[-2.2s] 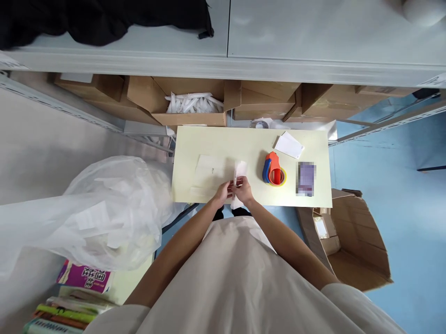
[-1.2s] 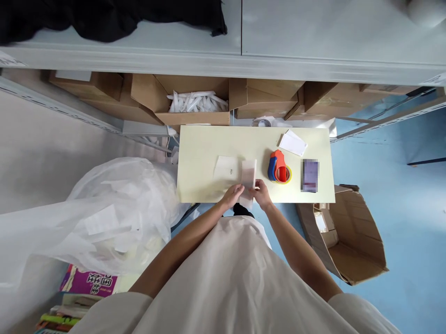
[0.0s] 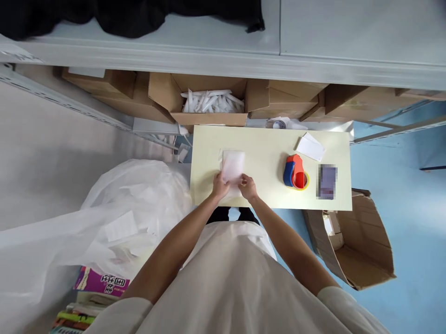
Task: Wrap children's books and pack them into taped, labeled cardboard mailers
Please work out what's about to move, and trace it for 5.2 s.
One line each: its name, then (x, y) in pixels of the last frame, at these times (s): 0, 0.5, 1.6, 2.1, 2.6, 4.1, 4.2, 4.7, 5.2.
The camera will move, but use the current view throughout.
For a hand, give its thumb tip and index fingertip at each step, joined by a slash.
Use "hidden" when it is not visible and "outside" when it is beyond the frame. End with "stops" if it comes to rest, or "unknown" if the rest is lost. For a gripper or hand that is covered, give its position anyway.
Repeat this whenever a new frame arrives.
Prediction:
pink book wrapped in white foam: (233, 171) (206, 138) (204, 142) stops
small brown cardboard mailer box: hidden hidden outside outside outside (254, 254) (259, 242) (253, 199) (251, 193)
thin white foam scrap: (220, 160) (220, 160) (206, 245) hidden hidden hidden hidden hidden hidden
left hand: (228, 183)/(224, 172) (203, 151)/(198, 140) (210, 272)/(206, 256) outside outside (223, 254)/(223, 243) (228, 237)/(228, 232) (231, 193)/(233, 196) (232, 192)/(229, 191)
right hand: (240, 186)/(240, 175) (212, 156)/(210, 144) (219, 235)/(218, 230) outside unknown

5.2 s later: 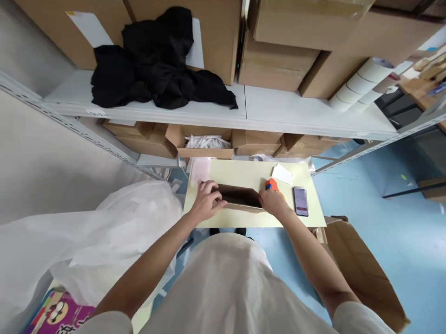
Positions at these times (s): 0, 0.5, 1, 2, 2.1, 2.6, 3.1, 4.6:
small brown cardboard mailer box: (237, 198) (241, 190) (243, 190) (239, 190) (241, 191) (244, 188) (246, 193) (271, 198)
orange and blue tape dispenser: (272, 186) (272, 186) (272, 186) (272, 186) (272, 186) (272, 192) (287, 181) (267, 191)
left hand: (223, 198)/(221, 199) (215, 196)/(216, 179) (224, 196)/(223, 181) (220, 192)/(217, 178) (225, 194)/(224, 180) (238, 203)/(235, 182) (240, 207)/(239, 186) (253, 186)/(254, 187)
right hand: (262, 199)/(262, 200) (265, 186)/(266, 186) (259, 190)/(261, 187) (262, 194)/(258, 180) (262, 195)/(257, 184) (271, 198)/(272, 197) (296, 181)/(290, 190) (274, 186)/(282, 190)

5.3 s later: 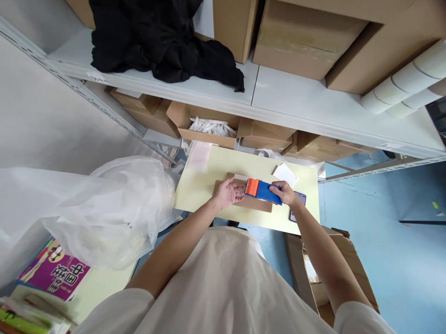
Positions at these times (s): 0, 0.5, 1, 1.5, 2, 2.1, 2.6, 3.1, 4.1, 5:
small brown cardboard mailer box: (244, 197) (244, 197) (244, 197) (244, 197) (261, 200) (261, 200) (237, 186) (226, 183) (223, 182) (220, 180)
orange and blue tape dispenser: (263, 190) (260, 194) (265, 195) (262, 194) (262, 195) (261, 195) (266, 186) (269, 186) (266, 187) (274, 198)
left hand: (240, 181)/(245, 186) (220, 184)/(218, 188) (230, 195)/(229, 196) (238, 197)/(237, 193) (245, 217)/(245, 185) (243, 214)/(245, 184) (217, 202)/(220, 173) (210, 200)/(214, 167) (241, 199)/(248, 187) (204, 192)/(194, 174)
right hand: (269, 188)/(277, 194) (265, 192)/(275, 197) (269, 192)/(278, 198) (269, 192)/(280, 197) (269, 192)/(278, 198) (267, 191)/(277, 197) (267, 184)/(281, 188) (267, 184)/(277, 188) (256, 186)/(259, 186) (269, 207)/(271, 202)

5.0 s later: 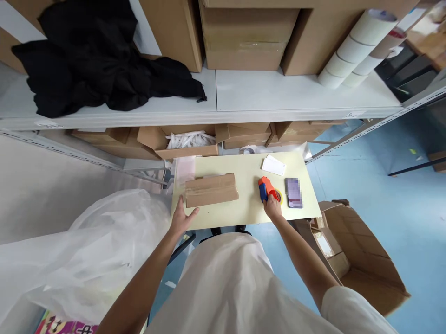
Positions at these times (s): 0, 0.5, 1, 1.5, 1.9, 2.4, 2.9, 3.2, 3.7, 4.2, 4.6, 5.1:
pink book wrapped in white foam: (185, 170) (185, 170) (185, 170) (185, 170) (185, 170) (185, 170) (185, 170) (185, 170) (185, 168) (185, 173) (194, 170) (222, 192)
small brown cardboard mailer box: (211, 190) (213, 188) (229, 193) (227, 195) (230, 192) (230, 189) (229, 186) (226, 187) (226, 187) (223, 187) (217, 192) (217, 190)
left hand: (198, 207)/(183, 193) (198, 205)/(193, 193) (210, 190)/(210, 187) (201, 212)/(201, 210) (196, 186)/(193, 180) (217, 207)/(207, 181) (219, 205)/(204, 181) (206, 197)/(200, 184) (190, 176)/(178, 172) (178, 187)/(176, 179) (170, 180)/(177, 167) (209, 192)/(216, 184)
right hand: (266, 201)/(267, 196) (233, 201)/(235, 182) (249, 185)/(247, 184) (251, 208)/(252, 196) (262, 183)/(264, 172) (251, 204)/(246, 176) (249, 200)/(245, 166) (248, 201)/(244, 169) (245, 202)/(243, 170) (243, 204)/(242, 171) (236, 208)/(234, 173) (236, 209)/(239, 171)

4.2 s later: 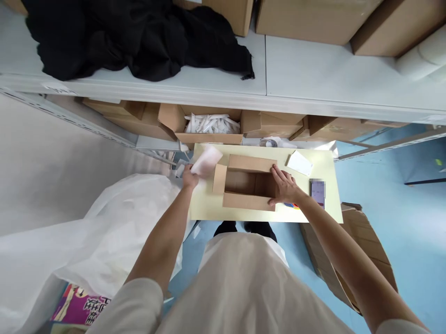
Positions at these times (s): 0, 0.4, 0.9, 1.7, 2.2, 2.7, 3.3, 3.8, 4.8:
pink book wrapped in white foam: (206, 161) (230, 165) (251, 190) (248, 196) (248, 196) hidden hidden hidden hidden
small brown cardboard mailer box: (248, 183) (244, 188) (245, 187) (245, 191) (246, 189) (243, 190) (248, 188) (245, 197) (245, 203)
orange and blue tape dispenser: (292, 204) (292, 204) (292, 204) (292, 204) (292, 204) (292, 204) (295, 193) (278, 187) (256, 195)
left hand: (197, 174)/(195, 166) (198, 172)/(206, 157) (233, 186)/(241, 179) (226, 222)/(225, 185) (228, 198)/(223, 189) (228, 194)/(212, 174) (243, 200)/(239, 179) (242, 209)/(240, 187) (239, 188)/(240, 190)
right hand: (268, 203)/(272, 168) (262, 207)/(264, 170) (262, 209)/(271, 168) (262, 221)/(263, 188) (267, 197)/(266, 184) (268, 192)/(260, 180) (284, 200)/(289, 197) (290, 177)/(294, 187) (261, 184)/(274, 190)

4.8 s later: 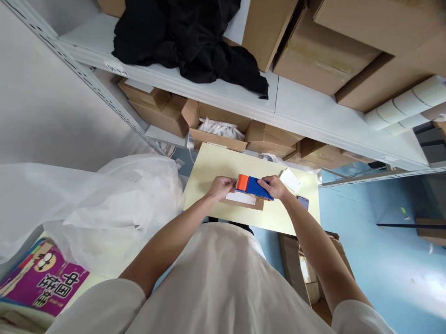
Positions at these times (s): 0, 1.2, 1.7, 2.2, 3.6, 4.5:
orange and blue tape dispenser: (254, 186) (243, 189) (267, 192) (284, 197) (288, 198) (283, 202)
left hand: (239, 182)/(238, 186) (224, 207)/(223, 176) (227, 207)/(232, 175) (237, 207)/(241, 178) (267, 213)/(269, 202) (230, 192)/(225, 180)
right hand: (258, 181)/(267, 190) (245, 183)/(255, 192) (266, 187)/(276, 195) (285, 193)/(290, 200) (276, 198)/(274, 198) (264, 215)/(275, 196)

